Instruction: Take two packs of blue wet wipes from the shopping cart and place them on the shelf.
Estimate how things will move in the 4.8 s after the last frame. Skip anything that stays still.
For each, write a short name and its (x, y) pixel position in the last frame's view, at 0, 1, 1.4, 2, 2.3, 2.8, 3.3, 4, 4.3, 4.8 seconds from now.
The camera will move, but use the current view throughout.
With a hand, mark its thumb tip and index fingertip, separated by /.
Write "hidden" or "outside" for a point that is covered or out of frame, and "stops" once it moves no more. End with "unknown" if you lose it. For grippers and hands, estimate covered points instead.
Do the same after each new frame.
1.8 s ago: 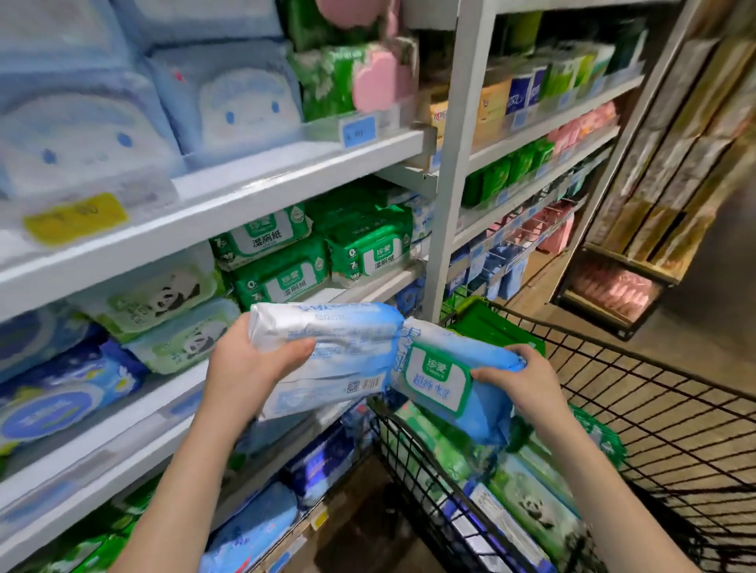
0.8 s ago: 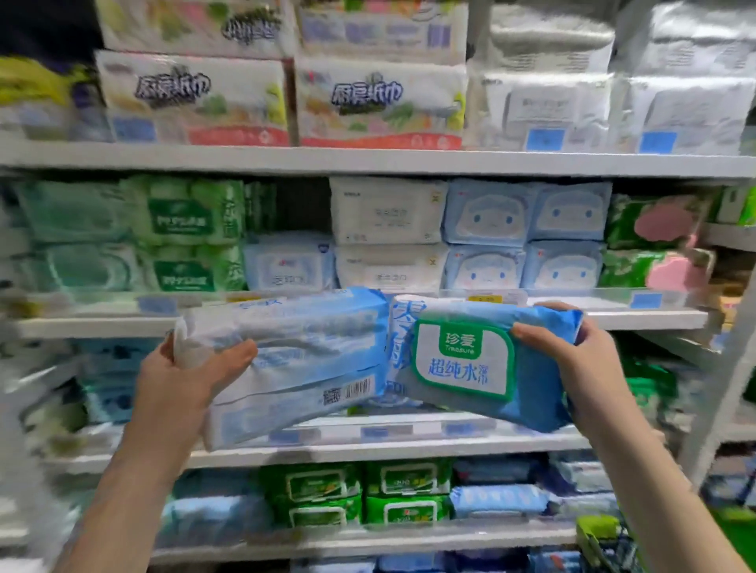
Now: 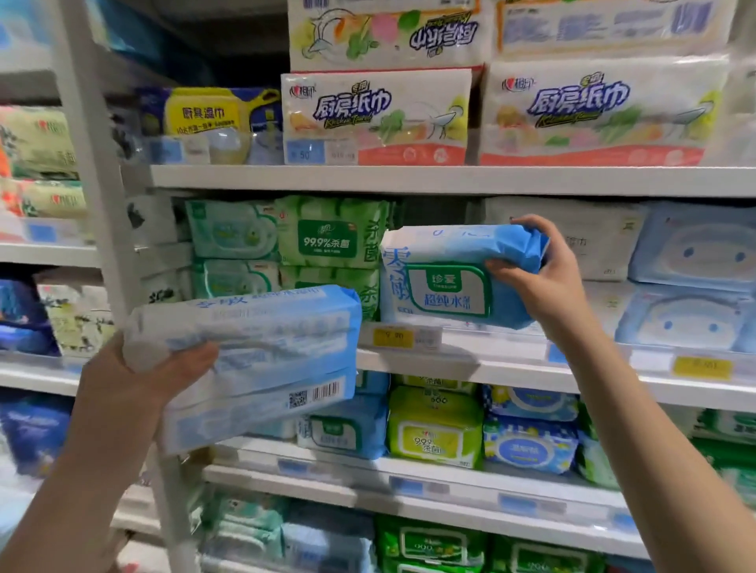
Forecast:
blue and white wet wipes pack with green lid: (461, 275) (438, 312) stops
blue and white wet wipes pack with barcode: (248, 364) (290, 328) (325, 297) (440, 240) (438, 248) (433, 247) (429, 249) (421, 250) (426, 248) (433, 246)
left hand: (215, 355)/(204, 318) (275, 301)/(266, 274) (310, 263)/(303, 247) (415, 224)/(389, 190) (404, 230)/(386, 211) (417, 255)/(389, 243) (410, 267)/(388, 257) (406, 270)/(382, 264) (407, 268)/(380, 268) (400, 269)/(383, 274)
right hand: (488, 264)/(510, 227) (466, 293)/(462, 272) (455, 278)/(452, 264) (469, 260)/(491, 214) (467, 263)/(484, 230) (463, 247)/(477, 247) (457, 266)/(483, 277) (462, 269)/(478, 275) (466, 266)/(481, 280) (469, 281)/(486, 271)

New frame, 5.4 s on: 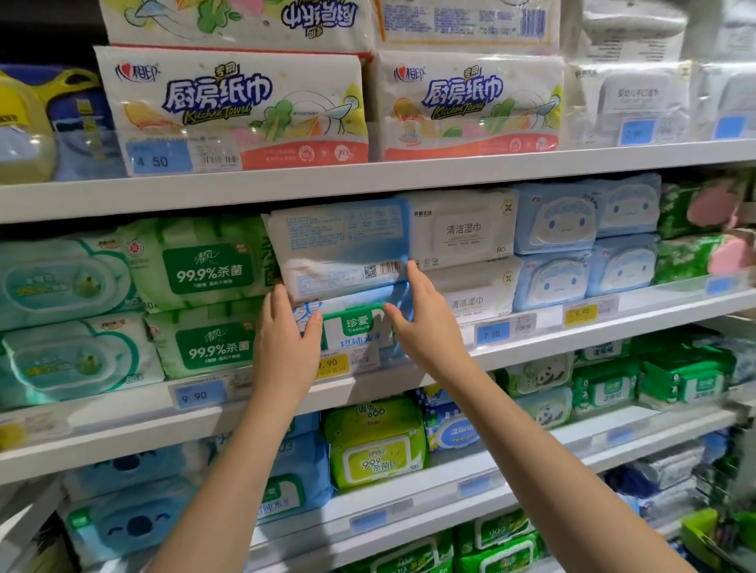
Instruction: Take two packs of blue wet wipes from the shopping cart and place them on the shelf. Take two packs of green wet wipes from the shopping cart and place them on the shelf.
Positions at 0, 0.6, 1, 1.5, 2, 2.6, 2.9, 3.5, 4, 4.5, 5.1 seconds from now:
left hand: (315, 308)/(283, 280) (390, 344)/(380, 322) (724, 450)/(728, 446) outside outside outside outside/(755, 506) outside outside outside outside
right hand: (384, 300)/(406, 254) (494, 329)/(490, 307) outside outside outside outside outside outside outside outside outside

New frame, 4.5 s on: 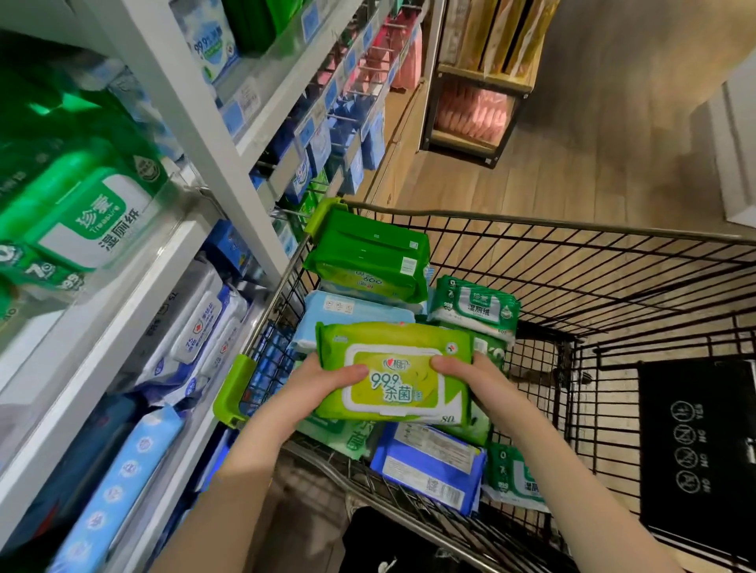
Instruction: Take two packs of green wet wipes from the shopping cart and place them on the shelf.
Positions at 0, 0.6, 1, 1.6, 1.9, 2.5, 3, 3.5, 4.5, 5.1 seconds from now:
lime green wet wipes pack with white-rimmed lid: (396, 372) (325, 334) (311, 335) (302, 348) (287, 366) (182, 482) hidden hidden hidden hidden
green wet wipes pack with dark green back: (370, 256) (368, 253) (366, 258) (390, 284) (411, 300) (429, 329) (360, 452) hidden hidden hidden
left hand: (372, 369)/(355, 346) (309, 334)/(301, 316) (292, 333)/(287, 321) (285, 345)/(269, 335) (261, 366)/(248, 349) (130, 521)/(113, 474) unknown
right hand: (425, 364)/(432, 349) (397, 245)/(406, 261) (380, 261)/(385, 267) (403, 279)/(424, 294) (422, 300)/(442, 309) (474, 363)/(470, 317) (440, 547)/(409, 426) unknown

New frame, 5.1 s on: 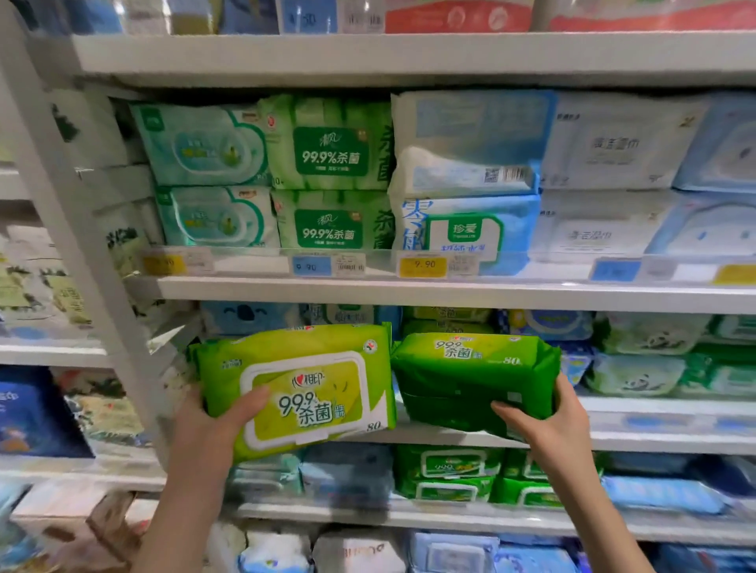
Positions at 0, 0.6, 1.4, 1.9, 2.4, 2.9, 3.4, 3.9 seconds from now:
lime green wet wipes pack with white-rimmed lid: (298, 389) (358, 403) (353, 397) (345, 387) (342, 389) (334, 386) (396, 373) (461, 352)
green wet wipes pack with dark green back: (475, 380) (477, 377) (469, 372) (464, 375) (466, 375) (457, 378) (470, 403) (470, 403)
left hand: (267, 389)/(247, 365) (337, 403)/(304, 387) (336, 402)/(308, 379) (330, 390)/(299, 370) (326, 390)/(297, 372) (324, 395)/(285, 370) (376, 386)/(349, 360) (439, 365)/(408, 333)
right hand: (492, 406)/(519, 368) (492, 391)/(510, 365) (483, 401)/(519, 354) (455, 402)/(470, 358) (426, 417)/(452, 369) (448, 384)/(468, 372) (470, 370)/(448, 366) (498, 372)/(496, 359)

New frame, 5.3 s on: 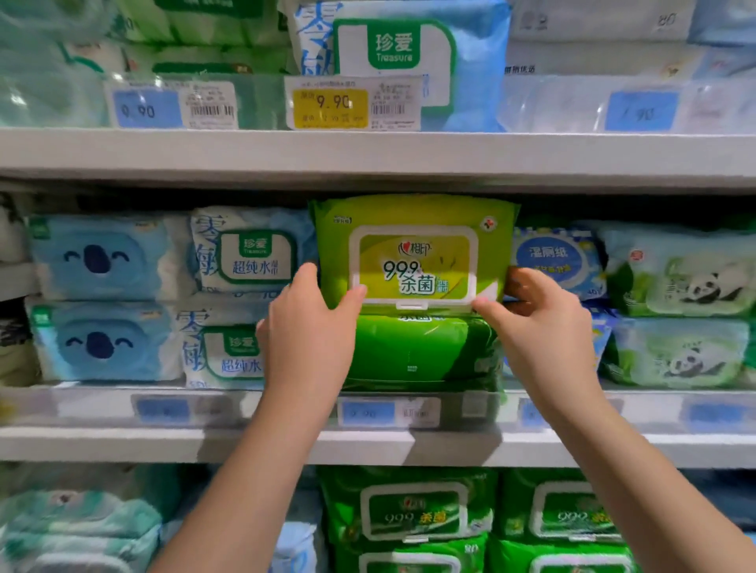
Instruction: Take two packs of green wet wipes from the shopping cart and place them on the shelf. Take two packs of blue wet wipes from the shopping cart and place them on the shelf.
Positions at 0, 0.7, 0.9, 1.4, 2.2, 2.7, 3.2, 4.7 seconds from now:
left hand: (365, 280)/(321, 264) (365, 274)/(334, 262) (363, 273)/(340, 260) (364, 283)/(345, 266) (383, 306)/(363, 319) (381, 331)/(364, 290) (452, 386)/(433, 341) outside
right hand: (471, 294)/(483, 283) (468, 282)/(471, 271) (465, 282)/(471, 273) (467, 262)/(469, 283) (451, 294)/(467, 283) (465, 323)/(477, 298) (559, 351)/(536, 356) outside

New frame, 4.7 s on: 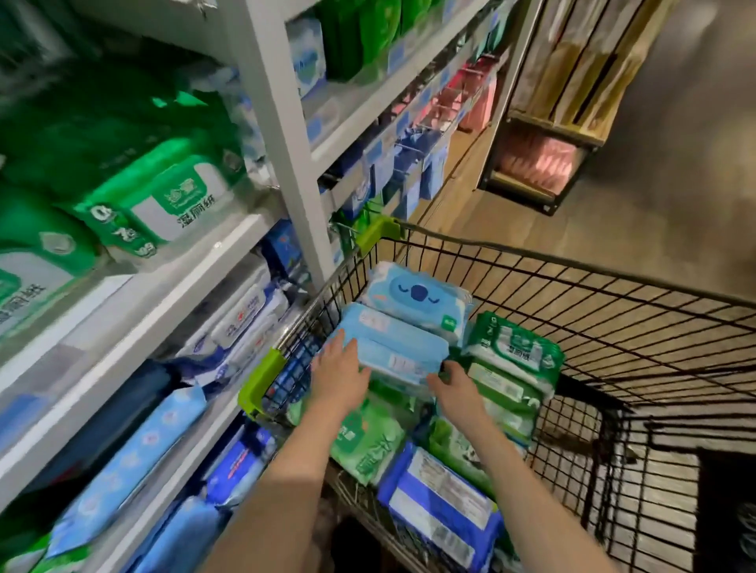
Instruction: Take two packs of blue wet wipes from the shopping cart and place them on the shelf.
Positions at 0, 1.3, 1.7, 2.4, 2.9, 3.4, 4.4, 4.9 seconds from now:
light blue wet wipes pack with white labels: (391, 346) (405, 375) (381, 366) (360, 367) (348, 361) (342, 400) hidden hidden
light blue wet wipes pack with koala face: (417, 300) (417, 300) (417, 300) (416, 301) (423, 309) (467, 343) outside hidden
left hand: (368, 363)/(353, 331) (384, 366)/(358, 351) (370, 360)/(358, 342) (355, 366)/(330, 351) (349, 364)/(314, 342) (347, 406)/(294, 366) unknown
right hand: (428, 372)/(438, 360) (450, 385)/(464, 374) (435, 358)/(433, 362) (434, 301)/(442, 323) (438, 301)/(461, 323) (491, 337)/(498, 343) outside unknown

